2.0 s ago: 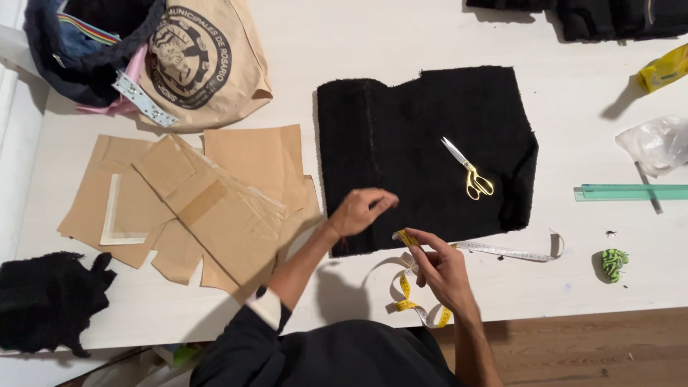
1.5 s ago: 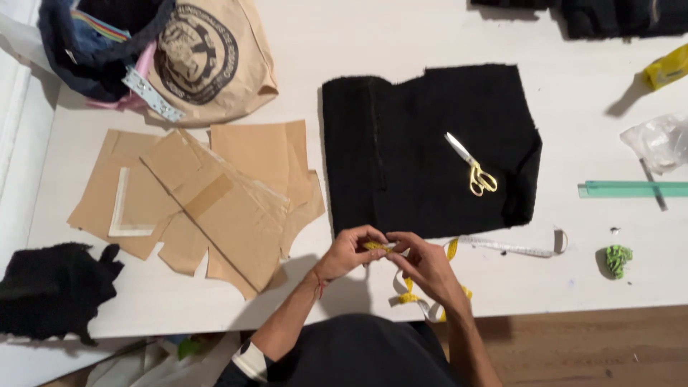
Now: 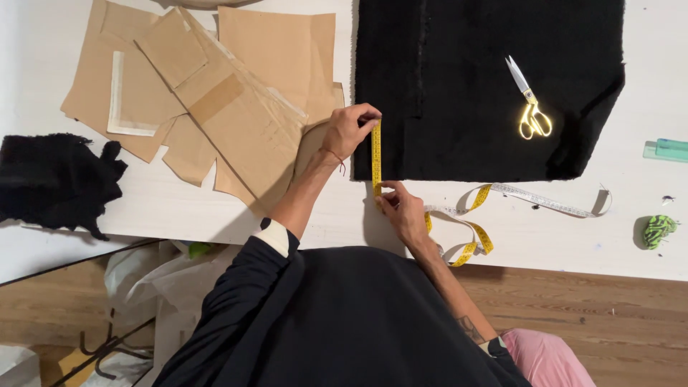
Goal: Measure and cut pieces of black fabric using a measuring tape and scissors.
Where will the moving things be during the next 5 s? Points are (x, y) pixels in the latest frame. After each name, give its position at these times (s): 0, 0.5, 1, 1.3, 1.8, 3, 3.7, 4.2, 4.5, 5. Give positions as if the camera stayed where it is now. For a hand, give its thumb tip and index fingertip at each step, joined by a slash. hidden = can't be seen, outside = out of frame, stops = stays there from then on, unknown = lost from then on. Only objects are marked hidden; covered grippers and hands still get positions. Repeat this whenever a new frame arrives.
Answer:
yellow and white measuring tape: (443, 215) (443, 218) (441, 203) (449, 201) (442, 214) (477, 170) (474, 174) stops
left hand: (378, 119)/(379, 112) (381, 127)/(381, 119) (361, 142)/(362, 136) (357, 149)/(355, 145) (359, 153)/(353, 147) (418, 92)/(405, 70) (372, 166)/(371, 139) (401, 146)/(405, 127) (420, 143)/(408, 111) (412, 123)/(400, 94)
right hand: (378, 199)/(383, 184) (377, 205)/(380, 185) (435, 165)/(431, 162) (427, 150)/(432, 148) (424, 153)/(436, 150) (413, 151)/(416, 133) (408, 164)/(409, 153) (406, 165)/(408, 151) (406, 171)/(408, 148) (407, 169)/(409, 156)

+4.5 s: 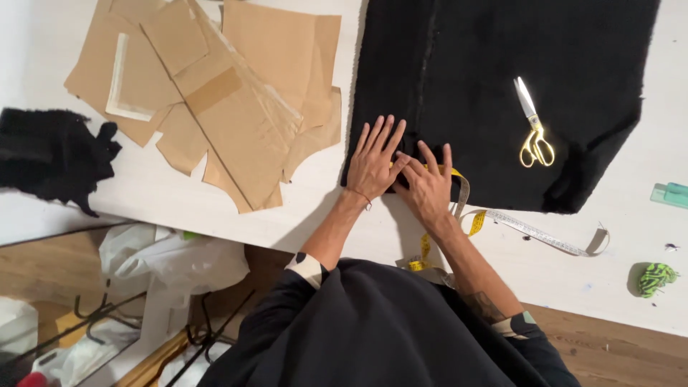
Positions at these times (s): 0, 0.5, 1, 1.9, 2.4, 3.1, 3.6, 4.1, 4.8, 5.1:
yellow and white measuring tape: (463, 196) (466, 196) (466, 200) (464, 222) (468, 228) (469, 227) (479, 236) (481, 237) stops
large black fabric piece: (499, 86) (499, 86) (499, 86) (501, 94) stops
left hand: (409, 157)/(401, 122) (406, 134)/(396, 102) (394, 135)/(387, 108) (365, 167)/(364, 151) (354, 165)/(350, 179) (363, 173)/(357, 172) (399, 191)/(402, 158) (395, 193)/(401, 158) (387, 181)/(382, 174) (379, 167)/(384, 154)
right hand: (395, 182)/(400, 159) (396, 179)/(400, 167) (395, 180)/(400, 167) (400, 165)/(406, 187) (415, 171)/(416, 185) (401, 182)/(412, 188) (425, 169)/(430, 161) (426, 183)/(438, 165) (428, 176)/(437, 165) (427, 176)/(435, 166)

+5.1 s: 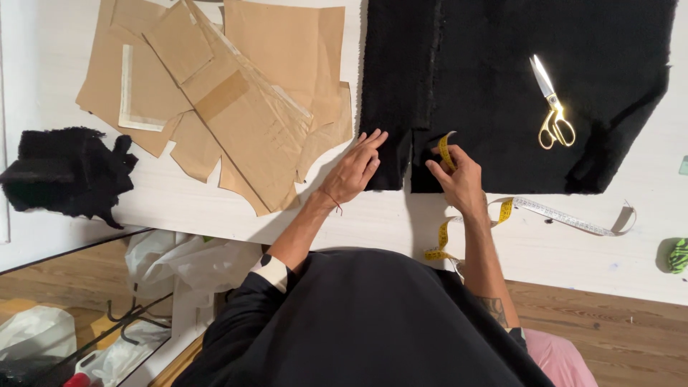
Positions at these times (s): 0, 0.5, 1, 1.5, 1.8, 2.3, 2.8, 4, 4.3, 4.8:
yellow and white measuring tape: (495, 221) (484, 216) (477, 218) (476, 220) (480, 224) (462, 233) (466, 230) (461, 230) (460, 229) (455, 225)
left hand: (378, 159)/(383, 145) (397, 185)/(398, 149) (396, 179)/(401, 148) (397, 176)/(400, 142) (401, 177)/(401, 141) (385, 203)/(389, 179) (379, 173)/(384, 167) (380, 198)/(384, 168) (363, 185)/(364, 155) (347, 177)/(345, 155)
right hand: (429, 163)/(437, 152) (422, 168)/(429, 161) (396, 183)/(415, 177) (418, 179)/(427, 177) (466, 164)/(433, 163) (382, 201)/(380, 216) (389, 209)/(384, 205) (387, 204)/(384, 192) (378, 210)/(377, 197) (386, 207)/(386, 200)

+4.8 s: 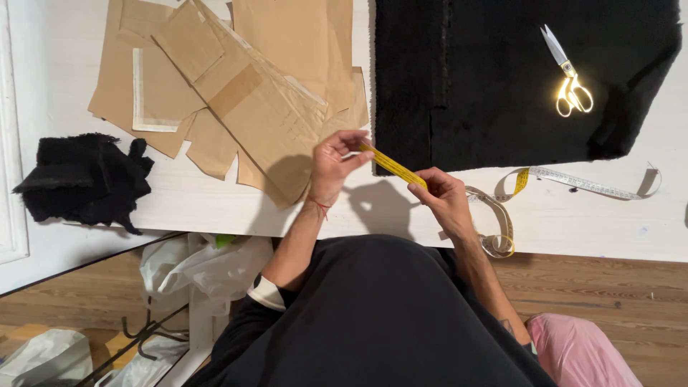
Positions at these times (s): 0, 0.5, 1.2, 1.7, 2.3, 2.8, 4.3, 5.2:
yellow and white measuring tape: (484, 197) (413, 188) (407, 183) (427, 204) (421, 195) stops
left hand: (372, 157)/(368, 135) (201, 123)/(183, 111) (223, 118)/(207, 105) (365, 155)/(359, 129) (399, 159)/(402, 147) (386, 153)/(387, 142) (403, 170)/(403, 145) (358, 135)/(375, 140)
right hand: (410, 186)/(409, 180) (435, 198)/(432, 198) (437, 195)/(433, 196) (410, 181)/(411, 152) (415, 154)/(415, 154) (413, 156)/(411, 155) (405, 161)/(407, 150) (399, 170)/(403, 143)

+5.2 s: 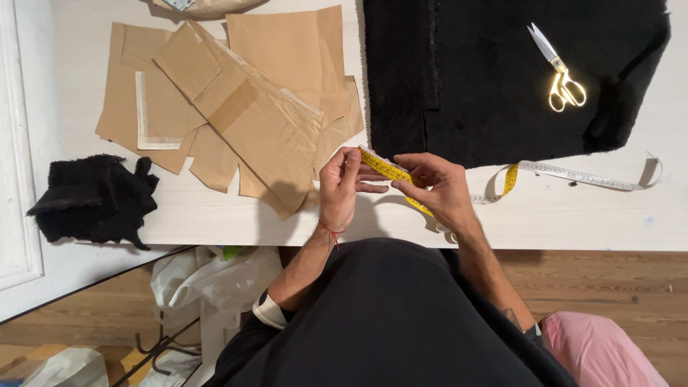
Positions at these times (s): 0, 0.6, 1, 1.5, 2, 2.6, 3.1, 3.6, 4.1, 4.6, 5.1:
yellow and white measuring tape: (424, 207) (426, 210) (424, 210) (433, 216) (432, 215) (431, 215) (429, 213) (417, 206) (455, 211) stops
left hand: (354, 152)/(371, 156) (351, 148)/(366, 154) (353, 150)/(368, 154) (368, 154)/(362, 144) (369, 152)/(365, 136) (369, 152)/(362, 136) (365, 152)/(360, 138) (363, 143)/(367, 136) (387, 121)/(386, 106) (391, 125)/(386, 108) (404, 169)/(396, 131)
right hand: (396, 183)/(398, 158) (399, 186)/(397, 169) (396, 182)/(396, 170) (408, 186)/(408, 180) (414, 191)/(412, 192) (415, 187)/(409, 186) (412, 191)/(408, 190) (411, 194)/(408, 198) (399, 186)/(408, 184) stops

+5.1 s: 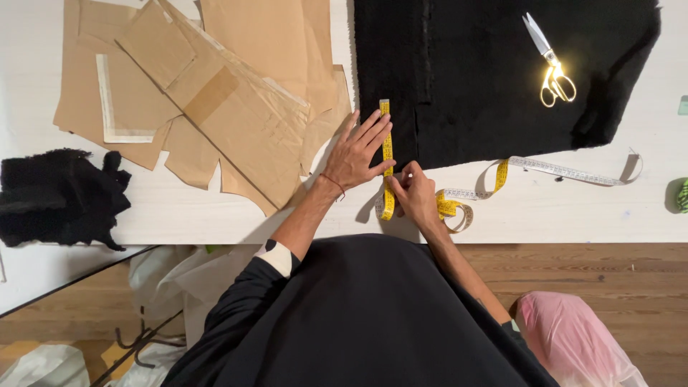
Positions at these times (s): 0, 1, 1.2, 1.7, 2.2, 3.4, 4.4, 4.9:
yellow and white measuring tape: (447, 204) (440, 209) (437, 209) (440, 211) (440, 209) (459, 196) stops
left hand: (396, 162)/(389, 123) (393, 182)/(384, 124) (395, 183)/(385, 124) (396, 180)/(382, 118) (389, 160)/(387, 130) (367, 134)/(361, 120) (370, 141)/(359, 120) (372, 141)/(356, 121)
right hand: (389, 177)/(402, 180) (536, 122)/(547, 110) (535, 117)/(545, 107) (519, 117)/(535, 103) (446, 130)/(454, 116) (386, 160)/(380, 152) (388, 159)/(380, 153) (382, 154)/(377, 153)

